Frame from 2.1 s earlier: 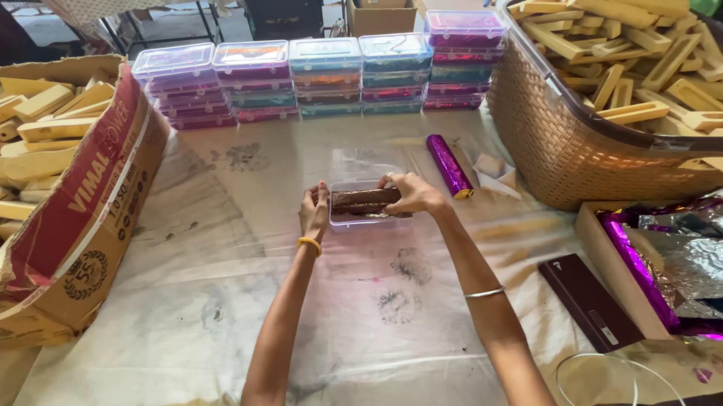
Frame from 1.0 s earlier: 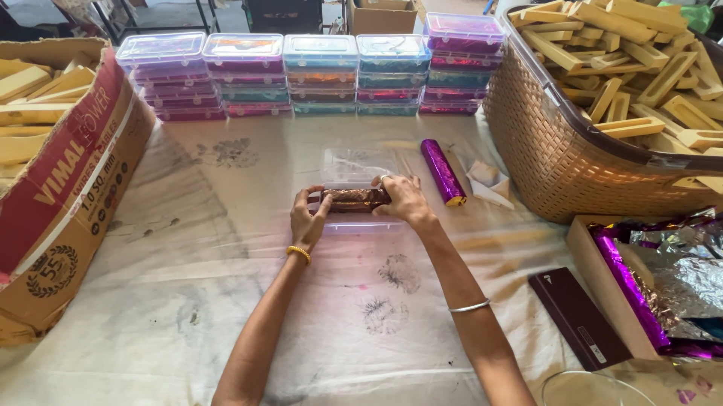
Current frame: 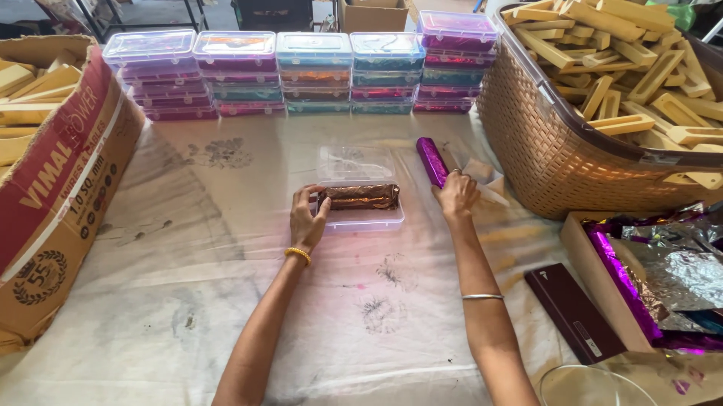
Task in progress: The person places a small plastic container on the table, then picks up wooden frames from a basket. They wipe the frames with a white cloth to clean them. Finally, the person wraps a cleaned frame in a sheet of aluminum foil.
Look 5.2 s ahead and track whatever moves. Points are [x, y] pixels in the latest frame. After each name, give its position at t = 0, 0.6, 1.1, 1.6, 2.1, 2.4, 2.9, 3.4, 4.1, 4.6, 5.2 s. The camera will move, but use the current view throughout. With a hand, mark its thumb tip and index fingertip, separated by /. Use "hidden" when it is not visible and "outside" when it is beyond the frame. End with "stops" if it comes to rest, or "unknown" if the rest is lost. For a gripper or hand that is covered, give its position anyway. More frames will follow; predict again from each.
clear plastic container with hinged lid: [358, 205] [359, 205] [358, 205] [356, 205] [356, 204] [356, 204] [356, 202] [357, 198] [357, 198] [364, 194] [352, 173]
brown foil-wrapped packet: [359, 196] [361, 196] [356, 191] [356, 191] [353, 193] [353, 193] [355, 196] [355, 196] [357, 190] [364, 186] [351, 165]
purple foil-wrapped packet: [437, 168] [409, 153] [367, 203] [357, 209] [360, 211] [359, 212] [358, 212] [357, 210] [360, 207] [365, 204] [355, 185]
left hand: [328, 199]/[321, 188] [325, 195]/[321, 186] [312, 192]/[319, 188] [315, 189]/[314, 184] [326, 201]/[315, 184] [328, 202]/[315, 183] [394, 247]/[390, 207] [392, 248]/[392, 210] [322, 196]/[294, 184] [336, 205]/[317, 181] [322, 193]/[305, 176]
right hand: [432, 189]/[453, 180] [426, 166]/[429, 159] [387, 204]/[391, 205] [381, 220]/[375, 197] [384, 212]/[379, 195] [385, 215]/[379, 195] [404, 155]/[396, 172] [395, 164]/[387, 170] [391, 195]/[391, 174] [399, 191]/[396, 170] [386, 179]/[376, 190]

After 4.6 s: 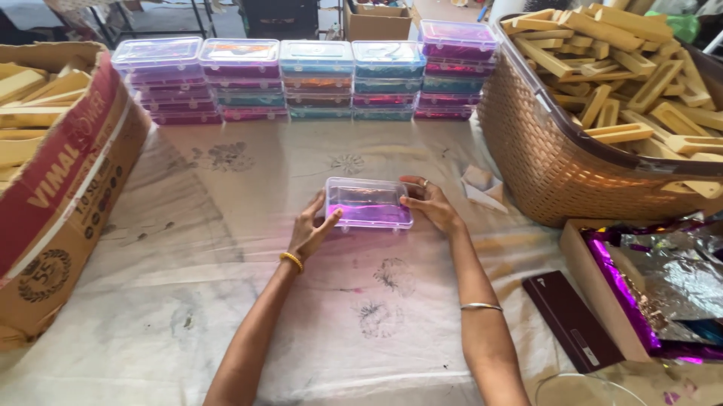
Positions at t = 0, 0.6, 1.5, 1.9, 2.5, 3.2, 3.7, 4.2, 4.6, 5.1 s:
clear plastic container with hinged lid: [368, 203] [361, 178] [394, 79] [397, 27] [424, 18] outside outside outside outside outside
brown foil-wrapped packet: [368, 195] [356, 174] [358, 106] hidden hidden hidden hidden hidden hidden hidden
purple foil-wrapped packet: [368, 213] [359, 195] [356, 123] [367, 81] hidden hidden hidden hidden hidden hidden
left hand: [340, 213]/[322, 189] [326, 201]/[310, 184] [342, 126]/[316, 117] [354, 66]/[328, 66] [374, 71]/[340, 77] [427, 58]/[430, 46] [441, 58]/[438, 56] [430, 73]/[443, 43] [439, 59]/[438, 50] [394, 76]/[398, 40]
right hand: [402, 201]/[400, 180] [390, 189]/[379, 199] [396, 197]/[373, 205] [361, 222]/[357, 229] [364, 238]/[366, 242] [372, 219]/[371, 220] [376, 215]/[375, 218] [376, 216]/[373, 218] [371, 216]/[380, 224] [374, 214]/[375, 219]

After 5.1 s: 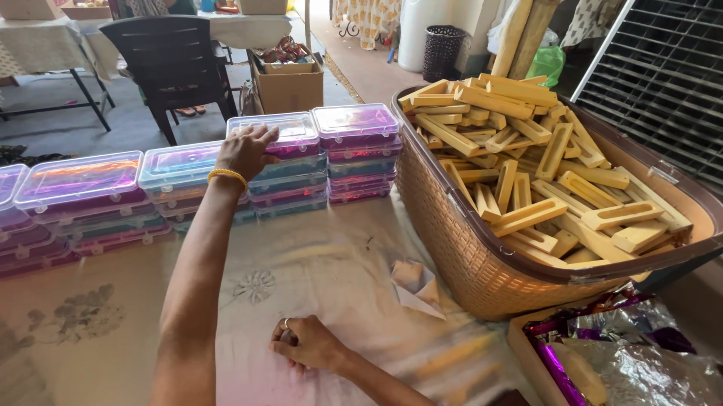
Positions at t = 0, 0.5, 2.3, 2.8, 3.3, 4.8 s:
clear plastic container with hinged lid: [273, 135] [278, 120] stops
white cloth: [417, 288] [417, 288] [417, 288] [417, 288] [417, 288] [415, 263]
slotted wooden frame: hidden hidden hidden hidden [547, 97] [286, 336]
slotted wooden frame: hidden hidden hidden hidden [579, 84] outside
left hand: [281, 163]/[277, 126] [302, 151]/[293, 115] [332, 350]/[312, 298] unknown
right hand: [273, 345]/[277, 348] [275, 345]/[279, 347] [468, 108]/[468, 98] [499, 173]/[538, 153] [536, 110]/[575, 83] [409, 264]/[427, 250]

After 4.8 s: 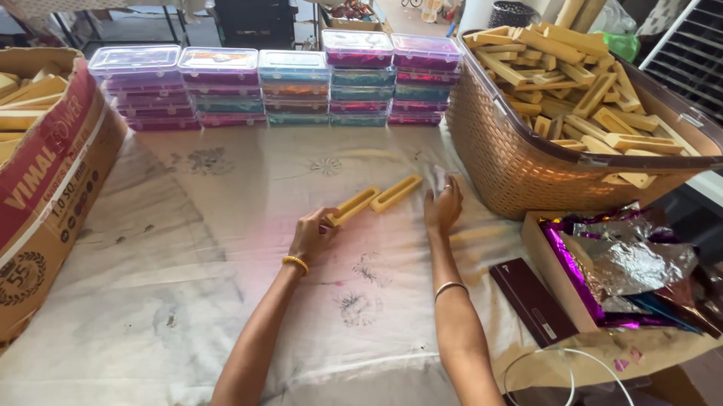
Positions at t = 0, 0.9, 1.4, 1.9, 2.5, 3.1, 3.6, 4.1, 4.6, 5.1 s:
white cloth: [436, 180] [338, 210] [344, 207] [335, 208] [331, 205] [317, 226] [329, 229] [326, 218] [326, 219] [308, 236]
slotted wooden frame: [350, 208] [322, 235] [317, 236] [310, 235] [309, 237] [302, 246] stops
left hand: [339, 226]/[337, 211] [313, 240]/[308, 219] [305, 236]/[294, 218] [293, 238]/[279, 224] [299, 240]/[280, 224] [305, 236]/[308, 235] [309, 236]/[278, 217] [310, 239]/[305, 233] [321, 239]/[296, 214] [299, 225]/[300, 225]
right hand: [429, 189]/[443, 177] [335, 230]/[328, 216] [360, 199]/[362, 192] [353, 210]/[355, 191] [339, 219]/[344, 211] [337, 213]/[336, 209] [343, 208]/[342, 208] [354, 202]/[355, 207] [352, 203]/[354, 207] [361, 199]/[346, 207]

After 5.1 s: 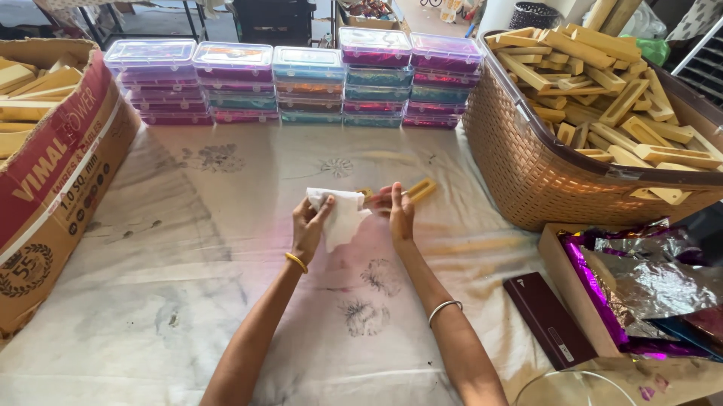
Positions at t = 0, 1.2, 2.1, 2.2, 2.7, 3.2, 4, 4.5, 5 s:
white cloth: [340, 214] [350, 209] [361, 202] [345, 206] [360, 202] [384, 187] [359, 207] [351, 207] [343, 210]
slotted wooden frame: [364, 194] [322, 208] [345, 204] [352, 204] [348, 206] [353, 206] [344, 207] [341, 207] hidden
left hand: [333, 200]/[334, 200] [330, 207]/[313, 193] [328, 214]/[323, 193] [330, 215]/[325, 192] [331, 214]/[326, 191] [331, 215]/[319, 185] [324, 212]/[317, 187] [332, 216]/[326, 189] [345, 223]/[345, 196]
right hand: [398, 185]/[382, 192] [350, 208]/[356, 200] [368, 218]/[362, 202] [354, 220]/[348, 204] [366, 217]/[358, 202] [393, 194]/[394, 175] [367, 209]/[368, 199] [364, 211]/[356, 196] [353, 217]/[349, 202]

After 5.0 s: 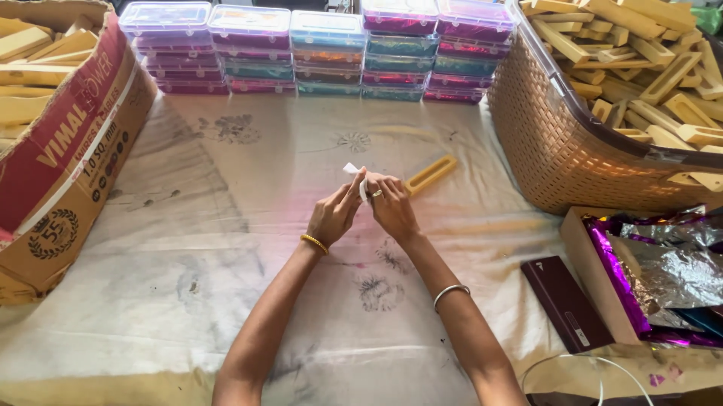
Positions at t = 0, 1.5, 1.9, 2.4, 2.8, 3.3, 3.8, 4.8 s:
white cloth: [360, 183] [367, 182] [377, 181] [351, 181] [372, 183] [344, 187] [344, 184] [386, 174]
slotted wooden frame: hidden [353, 186] [360, 181] [386, 181] [358, 185] [381, 185] [381, 181] [364, 182]
left hand: [361, 197]/[363, 168] [342, 190]/[350, 166] [330, 184]/[335, 170] [338, 177]/[348, 176] [325, 173]/[336, 170] [320, 174]/[339, 171] [334, 178]/[345, 180] [344, 190]/[340, 170]
right hand: [370, 191]/[367, 175] [366, 189]/[364, 171] [387, 190]/[381, 167] [345, 200]/[344, 177] [380, 183]/[377, 169] [345, 201]/[334, 178] [354, 199]/[336, 185] [390, 183]/[388, 162]

